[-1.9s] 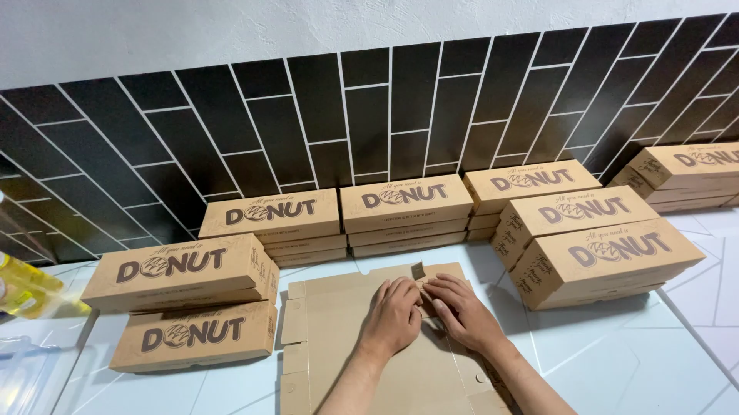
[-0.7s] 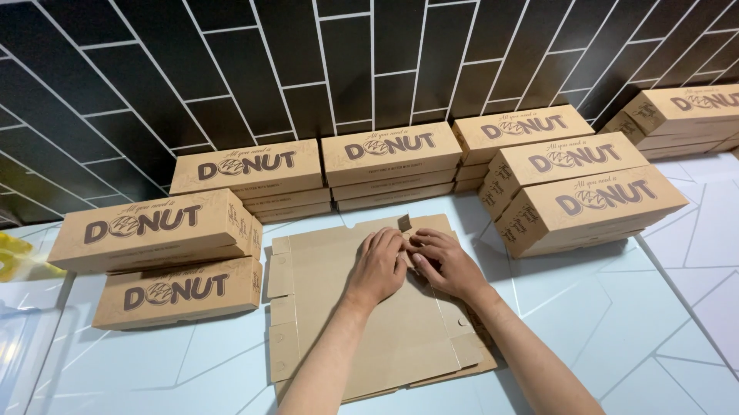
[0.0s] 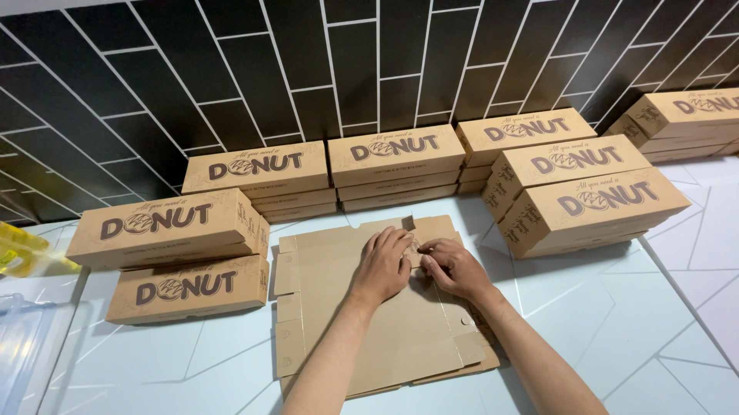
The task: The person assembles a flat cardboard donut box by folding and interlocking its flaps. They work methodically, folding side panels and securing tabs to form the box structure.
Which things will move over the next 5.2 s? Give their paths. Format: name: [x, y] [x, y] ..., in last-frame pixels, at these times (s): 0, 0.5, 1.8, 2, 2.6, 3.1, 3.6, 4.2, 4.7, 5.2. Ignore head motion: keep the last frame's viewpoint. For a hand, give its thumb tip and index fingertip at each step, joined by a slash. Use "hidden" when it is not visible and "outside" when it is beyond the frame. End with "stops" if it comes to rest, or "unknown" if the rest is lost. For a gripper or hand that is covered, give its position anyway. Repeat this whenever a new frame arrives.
left hand: [404, 260]/[411, 244] [405, 260]/[412, 244] [399, 260]/[410, 254] [401, 260]/[410, 245] [400, 262]/[410, 258] [399, 259]/[409, 257] [398, 262]/[410, 255] [400, 266]/[408, 266] [402, 266]/[413, 260] [402, 265]/[414, 260]
right hand: [423, 256]/[428, 273] [420, 260]/[428, 276] [417, 256]/[413, 252] [421, 258]/[428, 277] [423, 254]/[418, 263] [421, 255]/[420, 269] [420, 262]/[423, 275] [425, 252]/[412, 246] [426, 256]/[421, 265] [425, 256]/[421, 271]

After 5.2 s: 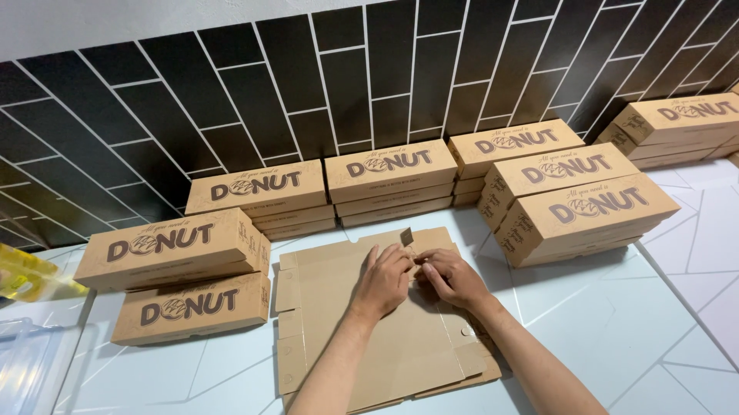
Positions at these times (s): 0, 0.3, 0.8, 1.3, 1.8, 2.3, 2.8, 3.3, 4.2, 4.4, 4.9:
unfolded cardboard donut box: [372, 320] [372, 320] [371, 319] [372, 321] [369, 318] [366, 323] [372, 309] [375, 296] [367, 266] stops
left hand: [401, 275]/[412, 269] [397, 273]/[413, 261] [401, 274]/[409, 273] [400, 274]/[406, 279] [403, 284]/[405, 290] [398, 292]/[402, 281] [406, 291]/[404, 264] [414, 290]/[406, 273] [405, 264]/[400, 249] [405, 262]/[399, 248] [408, 268]/[414, 241]
right hand: [422, 265]/[419, 280] [414, 264]/[413, 269] [414, 267]/[408, 264] [416, 266]/[408, 257] [417, 264]/[412, 261] [434, 251]/[434, 269] [416, 267]/[424, 251] [440, 256]/[440, 258] [429, 250]/[431, 234] [423, 259]/[420, 244] [424, 258]/[422, 249]

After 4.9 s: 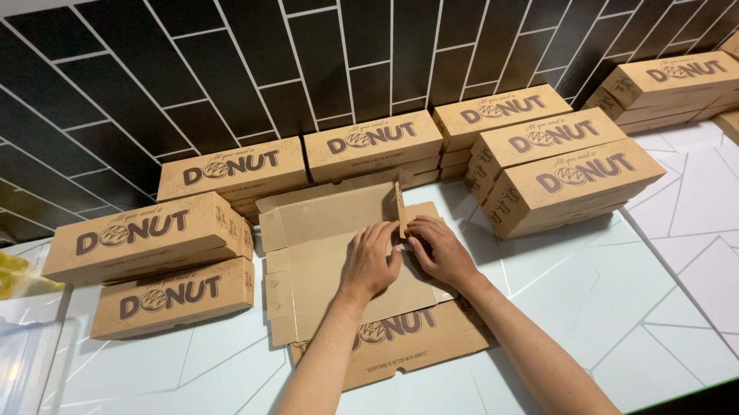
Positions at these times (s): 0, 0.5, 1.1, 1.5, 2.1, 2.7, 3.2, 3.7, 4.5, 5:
left hand: [394, 252]/[399, 224] [394, 253]/[399, 216] [390, 253]/[400, 244] [392, 255]/[402, 237] [389, 253]/[397, 245] [386, 249]/[395, 241] [390, 251]/[397, 245] stops
right hand: [410, 241]/[407, 231] [405, 248]/[404, 241] [406, 240]/[400, 236] [407, 241]/[409, 250] [405, 243]/[398, 230] [405, 249]/[398, 236] [407, 243]/[402, 238] stops

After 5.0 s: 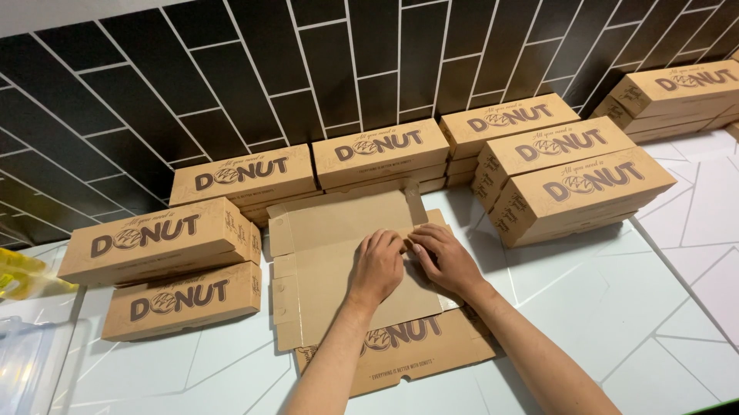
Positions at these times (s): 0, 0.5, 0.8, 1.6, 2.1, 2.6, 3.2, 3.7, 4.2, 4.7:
left hand: [394, 254]/[402, 250] [393, 253]/[402, 248] [393, 253]/[402, 248] [393, 252]/[402, 246] [393, 254]/[402, 250] [393, 253]/[400, 254] [395, 255]/[406, 240] [405, 274]/[404, 229] [405, 274]/[401, 233] [405, 273]/[401, 265]
right hand: [414, 245]/[410, 241] [412, 246]/[407, 238] [412, 247]/[410, 240] [411, 247]/[413, 249] [412, 248]/[408, 241] [412, 247]/[407, 236] [414, 244]/[414, 250] [446, 236]/[442, 245] [436, 252]/[441, 242] [414, 223]/[422, 209]

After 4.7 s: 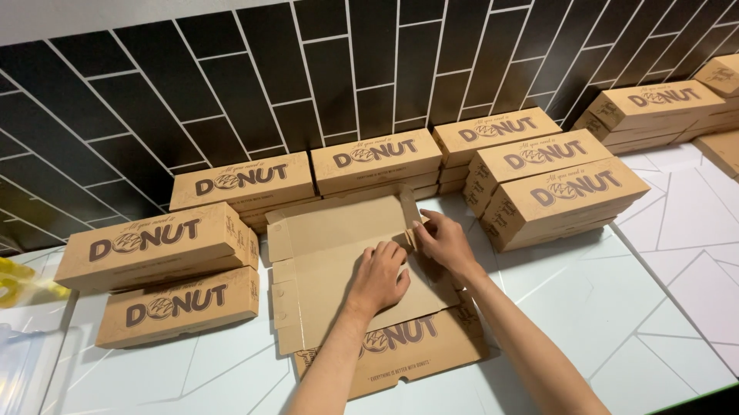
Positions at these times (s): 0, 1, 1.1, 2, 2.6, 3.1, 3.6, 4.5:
unfolded cardboard donut box: [356, 264] [355, 253] stops
left hand: [405, 273]/[401, 266] [404, 272]/[403, 244] [403, 273]/[402, 245] [397, 272]/[406, 244] [403, 266]/[403, 246] [404, 265]/[401, 250] [405, 265]/[402, 250] [404, 266]/[402, 257]
right hand: [414, 224]/[421, 212] [437, 240]/[441, 233] [434, 240]/[441, 230] [418, 256]/[419, 272] [419, 249]/[408, 250] [415, 246]/[408, 239] stops

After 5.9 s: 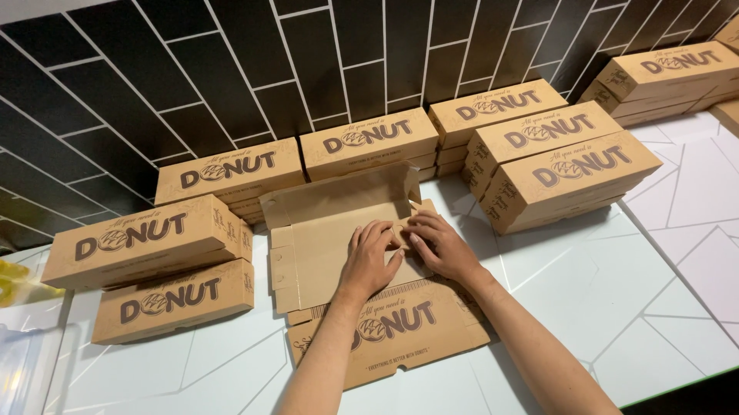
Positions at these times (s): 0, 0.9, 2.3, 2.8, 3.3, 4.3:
left hand: [402, 255]/[397, 247] [401, 254]/[401, 234] [401, 254]/[400, 227] [400, 255]/[398, 231] [402, 256]/[399, 236] [402, 256]/[401, 239]
right hand: [412, 234]/[405, 230] [413, 242]/[413, 259] [408, 249]/[414, 261] [408, 250]/[418, 264] [407, 252]/[415, 264] [411, 244]/[417, 259]

